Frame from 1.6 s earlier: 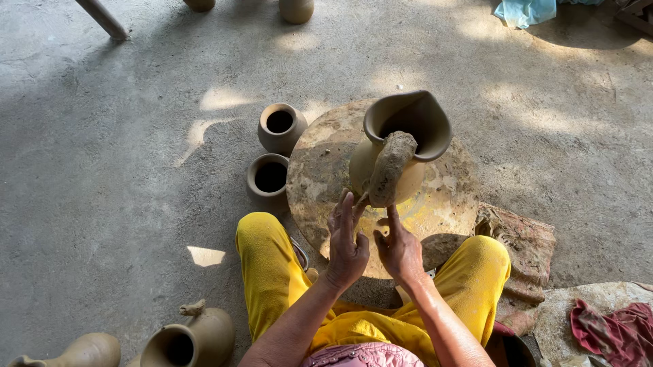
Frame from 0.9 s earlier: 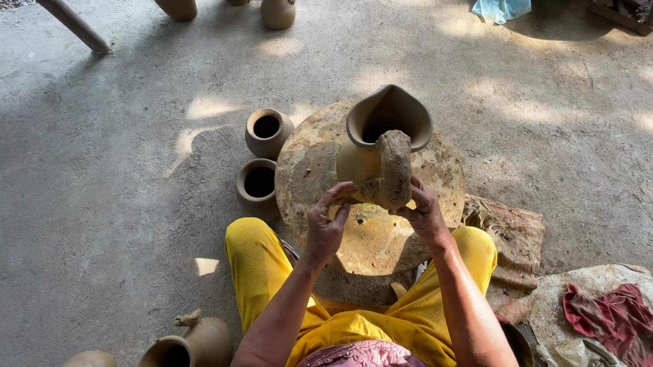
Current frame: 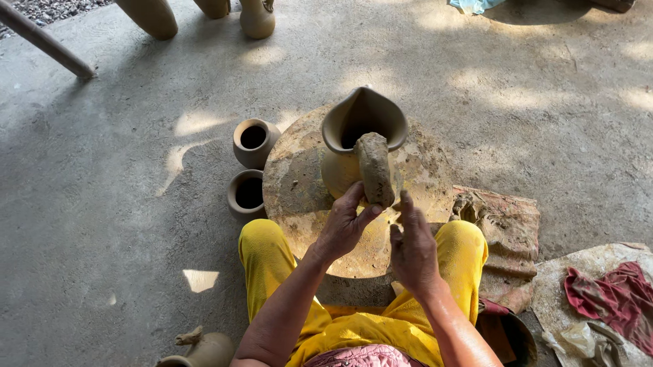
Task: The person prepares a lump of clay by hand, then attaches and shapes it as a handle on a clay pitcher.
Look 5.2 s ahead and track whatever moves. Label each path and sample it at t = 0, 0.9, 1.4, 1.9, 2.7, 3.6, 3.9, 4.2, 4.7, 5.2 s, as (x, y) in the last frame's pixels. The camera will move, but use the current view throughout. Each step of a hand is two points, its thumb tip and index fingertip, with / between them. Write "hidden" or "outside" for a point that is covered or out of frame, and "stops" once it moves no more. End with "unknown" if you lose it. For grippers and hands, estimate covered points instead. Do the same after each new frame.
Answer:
left hand: (380, 208)/(381, 183) (350, 232)/(346, 187) (382, 229)/(353, 170) (377, 228)/(352, 167) (305, 183)/(291, 168) (329, 162)/(312, 155) (325, 164)/(307, 157) (347, 206)/(329, 181) (366, 217)/(352, 185) (365, 214)/(354, 187)
right hand: (397, 226)/(405, 194) (411, 220)/(393, 179) (392, 233)/(384, 199) (378, 233)/(377, 204) (382, 236)/(384, 202) (368, 237)/(377, 202) (376, 232)/(380, 197) (373, 226)/(396, 190) (369, 231)/(383, 191) (372, 232)/(385, 197)

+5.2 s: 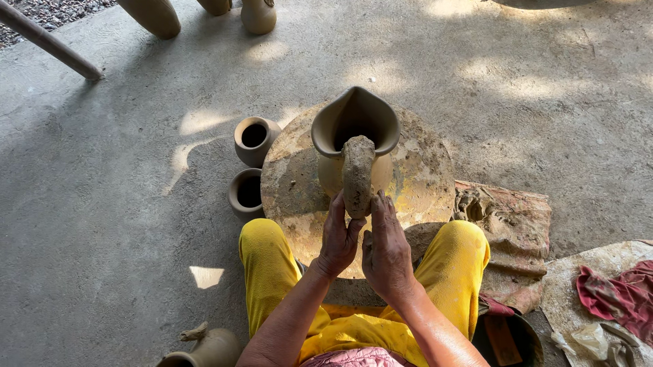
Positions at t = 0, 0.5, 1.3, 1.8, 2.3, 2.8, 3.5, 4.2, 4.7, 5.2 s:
left hand: (363, 215)/(350, 187) (364, 214)/(353, 187) (365, 214)/(353, 186) (337, 231)/(322, 203) (357, 298)/(346, 265) (347, 223)/(343, 202) (390, 209)/(393, 178) (378, 188)/(387, 168) (399, 195)/(404, 182) (401, 191)/(406, 163)
right hand: (370, 233)/(382, 197) (371, 237)/(379, 201) (375, 237)/(378, 194) (378, 224)/(381, 214) (363, 232)/(382, 201) (401, 222)/(412, 207) (386, 226)/(408, 195) (442, 213)/(439, 200) (447, 229)/(424, 199) (435, 196)/(441, 156)

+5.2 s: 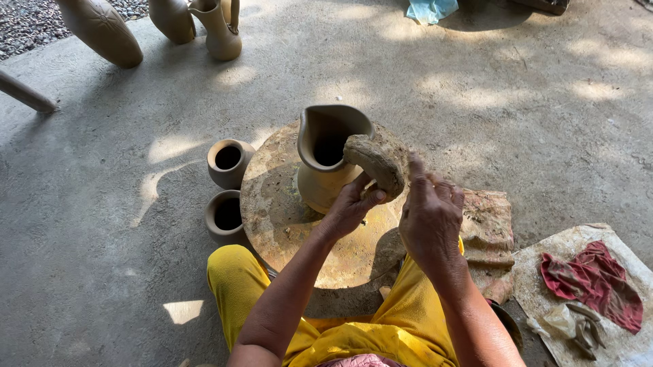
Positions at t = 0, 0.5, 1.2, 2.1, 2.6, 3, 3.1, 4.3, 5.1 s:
left hand: (383, 193)/(385, 168) (386, 190)/(389, 168) (386, 189)/(387, 161) (293, 231)/(277, 225) (299, 231)/(282, 220) (294, 225)/(277, 216) (291, 220)/(276, 212) (347, 240)/(327, 198) (355, 248)/(315, 206)
right hand: (413, 195)/(415, 158) (397, 214)/(413, 181) (393, 219)/(393, 218) (375, 207)/(377, 180) (360, 213)/(372, 184) (357, 214)/(380, 178) (367, 220)/(390, 182) (357, 228)/(362, 200) (360, 226)/(366, 198)

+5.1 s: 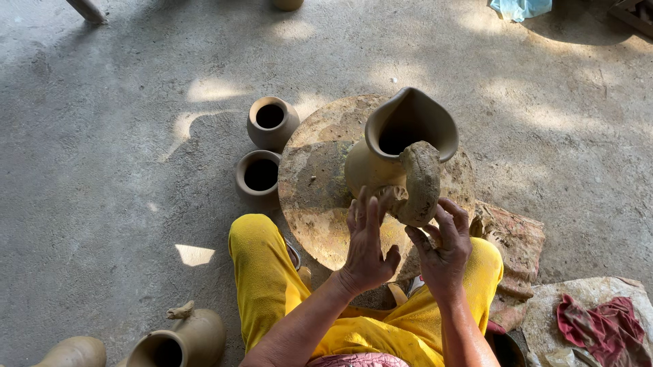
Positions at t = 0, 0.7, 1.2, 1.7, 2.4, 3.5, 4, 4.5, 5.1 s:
left hand: (395, 247)/(372, 195) (401, 251)/(388, 208) (394, 247)/(388, 209) (399, 256)/(377, 196) (402, 253)/(388, 199) (397, 240)/(357, 180) (396, 220)/(399, 182) (394, 231)/(397, 178) (407, 235)/(394, 179)
right hand: (409, 226)/(426, 200) (408, 227)/(424, 199) (407, 225)/(423, 198) (409, 224)/(423, 197) (408, 224)/(424, 198) (418, 225)/(426, 193) (420, 222)/(421, 195) (420, 223)/(424, 196) (433, 223)/(437, 193)

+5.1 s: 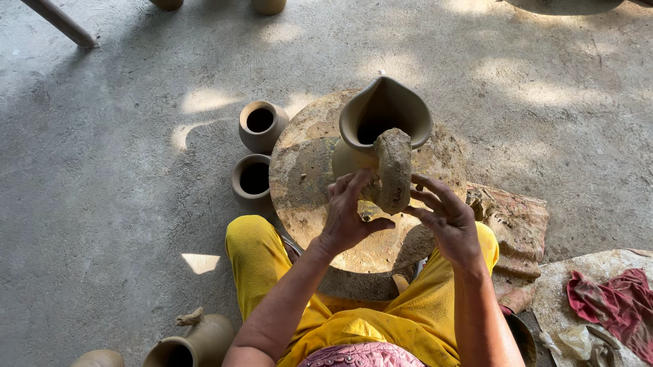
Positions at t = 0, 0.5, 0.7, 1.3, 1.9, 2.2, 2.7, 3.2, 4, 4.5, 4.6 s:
left hand: (394, 227)/(372, 172) (394, 231)/(362, 178) (373, 218)/(349, 171) (375, 229)/(370, 176) (394, 213)/(372, 171) (382, 223)/(361, 188) (357, 223)/(338, 194) (388, 252)/(357, 198) (394, 272)/(362, 209) (391, 266)/(372, 205) (393, 264)/(370, 203)
right hand: (416, 212)/(416, 182) (413, 215)/(423, 188) (382, 232)/(413, 196) (369, 238)/(402, 202) (384, 246)/(403, 211) (411, 229)/(410, 217) (375, 231)/(403, 198) (367, 244)/(394, 208) (396, 236)/(404, 197) (368, 242)/(390, 203) (372, 239)/(391, 203)

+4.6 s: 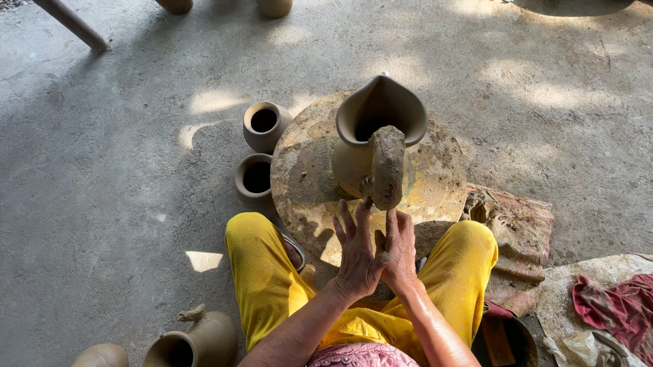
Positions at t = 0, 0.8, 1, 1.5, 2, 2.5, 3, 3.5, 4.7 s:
left hand: (394, 260)/(371, 200) (387, 214)/(340, 172) (381, 221)/(339, 188) (386, 241)/(350, 190) (396, 256)/(347, 196) (376, 212)/(352, 164) (389, 225)/(356, 178) (387, 226)/(333, 165) (379, 239)/(355, 203)
right hand: (374, 237)/(392, 201) (393, 236)/(407, 203) (393, 235)/(406, 205) (396, 234)/(407, 207) (399, 235)/(410, 209) stops

